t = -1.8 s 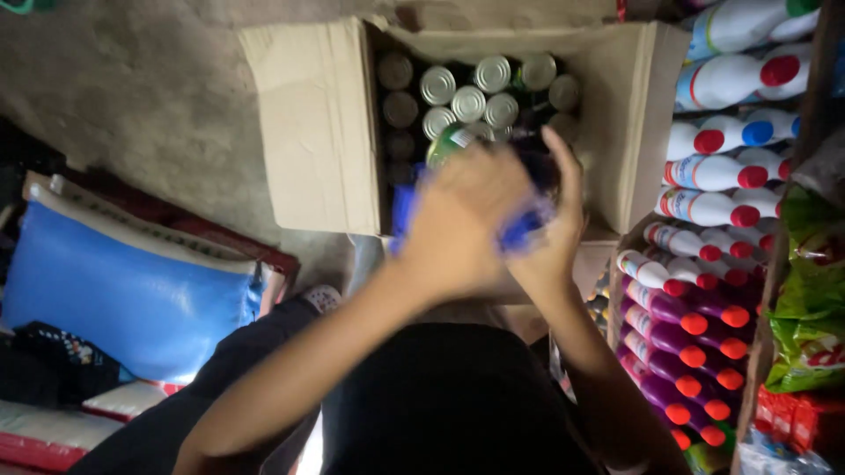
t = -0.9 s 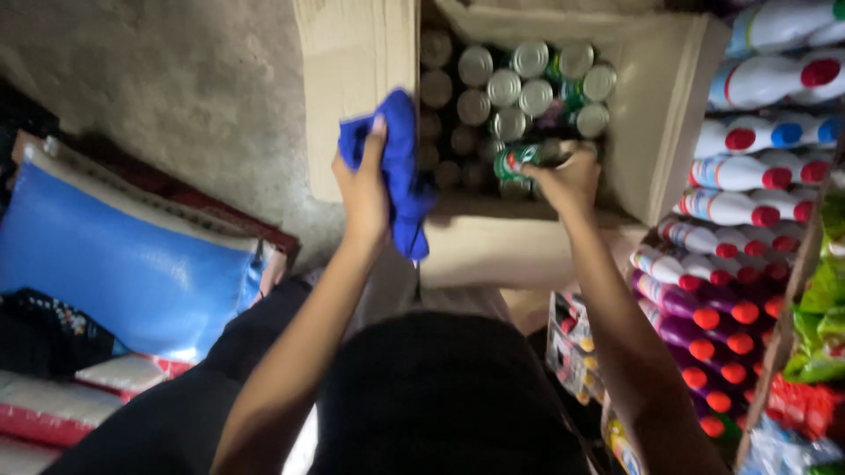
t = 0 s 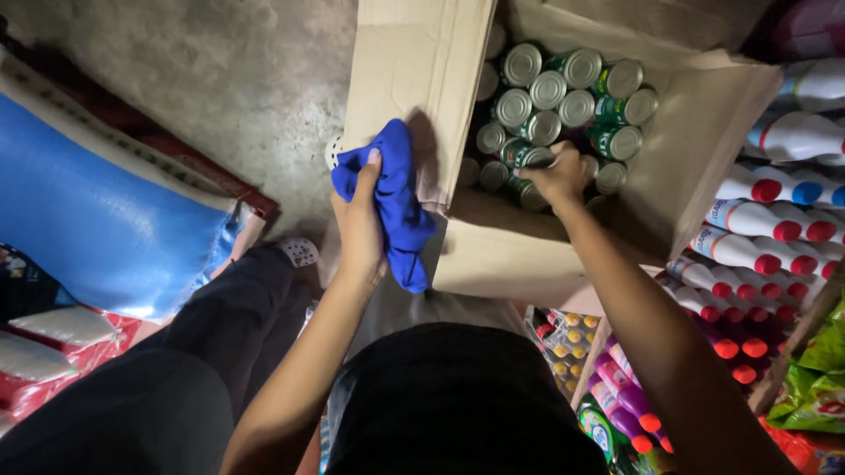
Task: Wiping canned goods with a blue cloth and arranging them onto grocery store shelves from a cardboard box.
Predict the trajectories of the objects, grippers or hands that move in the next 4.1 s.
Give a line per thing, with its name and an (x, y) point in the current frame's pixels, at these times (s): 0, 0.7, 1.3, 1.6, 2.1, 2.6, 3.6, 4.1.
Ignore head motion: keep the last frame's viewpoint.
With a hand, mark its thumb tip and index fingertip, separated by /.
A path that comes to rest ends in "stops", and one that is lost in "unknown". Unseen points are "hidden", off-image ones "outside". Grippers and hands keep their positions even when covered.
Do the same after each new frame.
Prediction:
blue cloth: (393, 198) (400, 216) (401, 229) (401, 231) (400, 232) (402, 230) (429, 282) hidden
green KIM can: (528, 158) (526, 167) (521, 176) (521, 176) (521, 176) (521, 176) (521, 176) hidden
left hand: (378, 148)/(372, 157) (385, 167)/(384, 173) (385, 183)/(386, 183) (388, 183)/(387, 186) (391, 181)/(382, 186) (391, 189)/(383, 192) (451, 229)/(436, 210) unknown
right hand: (518, 173)/(550, 153) (510, 180)/(541, 157) (517, 144)/(536, 151) (533, 145)/(546, 152) (520, 150)/(540, 154) (518, 150)/(536, 157) (619, 215)/(615, 201) outside

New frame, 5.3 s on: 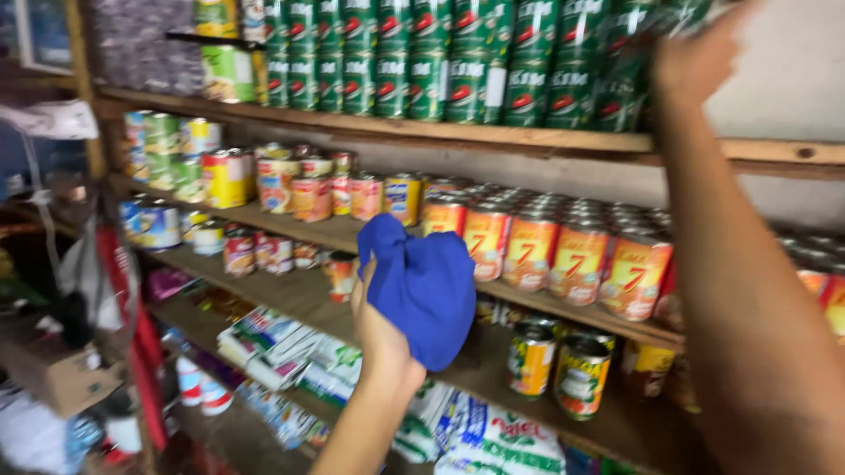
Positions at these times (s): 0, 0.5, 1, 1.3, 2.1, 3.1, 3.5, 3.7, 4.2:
blue cloth: (422, 288) (480, 430) outside outside outside outside outside outside outside
green KIM can: (671, 24) (557, 172) (397, 380) outside outside outside outside outside outside
left hand: (368, 245)/(385, 235) (459, 420)/(441, 352) outside outside outside outside outside outside outside
right hand: (683, 35)/outside (453, 418)/(465, 340) outside outside outside outside outside outside outside

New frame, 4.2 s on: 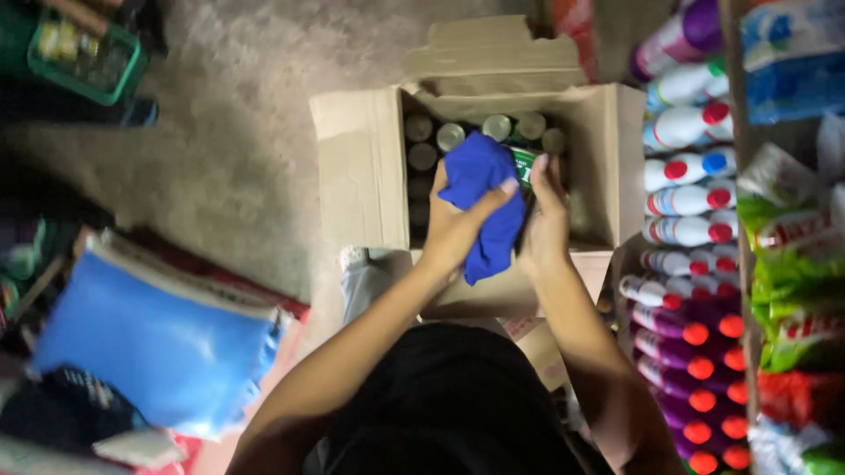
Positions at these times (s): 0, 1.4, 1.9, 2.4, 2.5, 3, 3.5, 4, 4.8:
blue cloth: (483, 198) (377, 136) (285, 192) (284, 199) (281, 198) (294, 198) (314, 199) (310, 201) (421, 187)
green KIM can: (520, 172) (450, 190) (436, 142) (432, 141) (432, 140) (416, 146) (425, 170) (431, 167) (490, 137)
left hand: (517, 182)/(482, 157) (367, 112)/(372, 112) (266, 176)/(286, 172) (268, 182)/(285, 180) (269, 182)/(288, 181) (282, 182)/(299, 178) (309, 178)/(308, 183) (303, 189)/(310, 186) (403, 159)/(428, 161)
right hand: (542, 156)/(550, 145) (463, 216)/(473, 167) (428, 165)/(420, 139) (427, 181)/(427, 157) (429, 182)/(426, 160) (413, 166)/(421, 131) (425, 186)/(425, 156) (433, 180)/(447, 149) (544, 179)/(505, 200)

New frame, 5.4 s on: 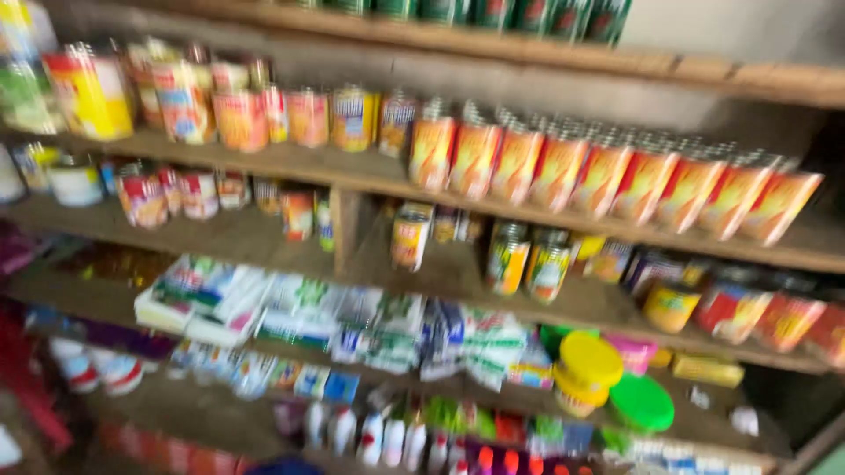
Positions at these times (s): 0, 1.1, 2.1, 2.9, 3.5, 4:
blue cloth: (284, 467) (487, 73) (474, 7) (439, 245) (297, 370) (327, 397)
green KIM can: hidden outside outside (464, 152) (371, 413) (374, 429)
left hand: (288, 455)/(309, 454) (484, 43)/(488, 19) outside (481, 239)/(422, 198) (313, 341)/(315, 335) (338, 358)/(330, 351)
right hand: (507, 327)/(496, 291) outside outside (476, 161)/(425, 168) (381, 350)/(342, 340) (388, 465)/(354, 382)

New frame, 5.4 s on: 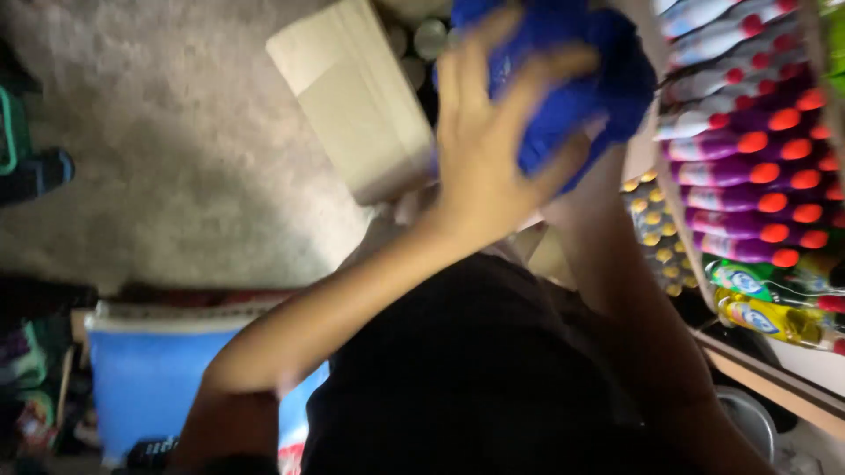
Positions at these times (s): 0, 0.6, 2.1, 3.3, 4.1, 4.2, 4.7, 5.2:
blue cloth: (561, 77) (335, 104) (213, 164) (244, 190) (363, 122) (377, 89) (468, 142) (605, 213)
green KIM can: hidden (402, 169) (344, 98) hidden hidden hidden hidden hidden
left hand: (569, 115)/(552, 54) (335, 91)/(350, 90) (189, 153)/(208, 154) (196, 187)/(227, 169) (318, 137)/(295, 117) (383, 145)/(340, 97) (447, 126)/(410, 109) (609, 187)/(591, 196)
right hand: (574, 86)/(595, 13) (413, 193)/(390, 165) (338, 124)/(341, 68) (319, 113)/(305, 83) (400, 105)/(383, 95) (417, 100)/(404, 77) (496, 145)/(479, 128) (647, 220)/(614, 166)

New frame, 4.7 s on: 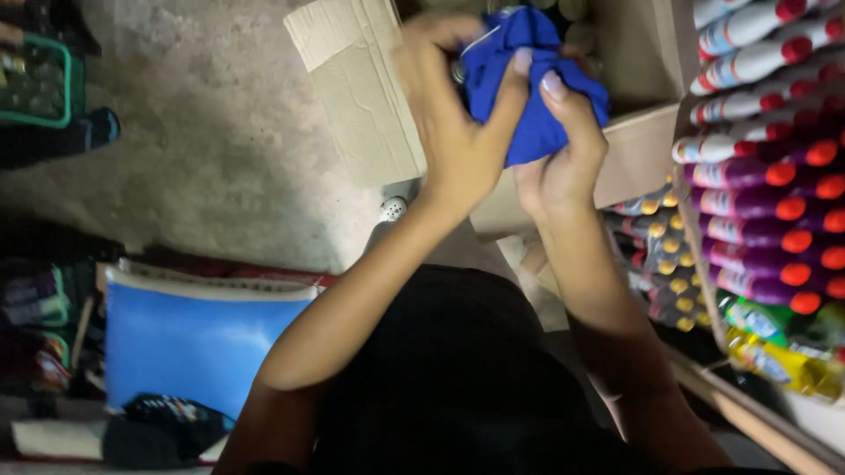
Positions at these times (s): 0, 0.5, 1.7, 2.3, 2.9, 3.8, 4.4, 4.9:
blue cloth: (531, 86) (644, 135) hidden hidden hidden hidden hidden hidden
left hand: (515, 69)/(486, 52) (648, 101)/(634, 122) unknown
right hand: (554, 91)/(541, 76) (678, 141)/(655, 100) unknown

